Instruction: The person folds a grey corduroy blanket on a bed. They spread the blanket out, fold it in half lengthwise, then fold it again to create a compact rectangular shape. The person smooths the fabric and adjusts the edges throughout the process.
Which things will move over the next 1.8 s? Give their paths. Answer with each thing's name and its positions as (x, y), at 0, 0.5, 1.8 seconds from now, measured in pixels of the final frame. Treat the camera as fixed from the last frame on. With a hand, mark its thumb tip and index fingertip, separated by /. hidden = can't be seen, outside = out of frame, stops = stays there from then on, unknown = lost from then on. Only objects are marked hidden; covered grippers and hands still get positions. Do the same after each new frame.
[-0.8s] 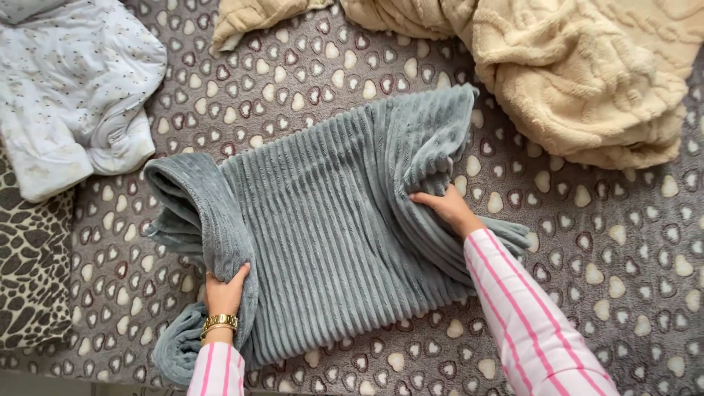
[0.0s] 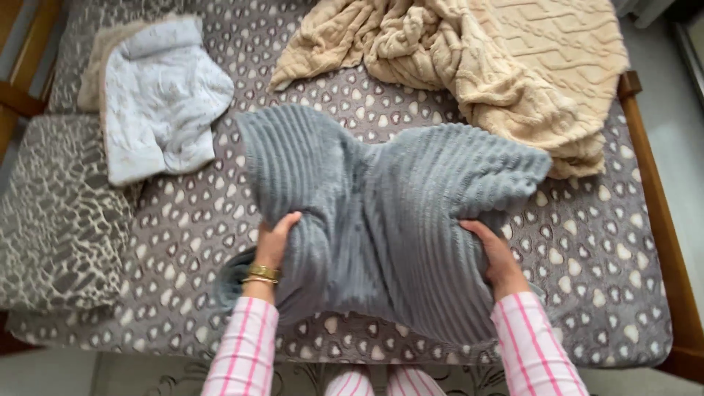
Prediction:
grey corduroy blanket: (380, 231) (491, 295) outside
left hand: (298, 212)/(284, 209) (401, 220)/(393, 202) outside
right hand: (461, 226)/(469, 222) (620, 364)/(641, 355) unknown

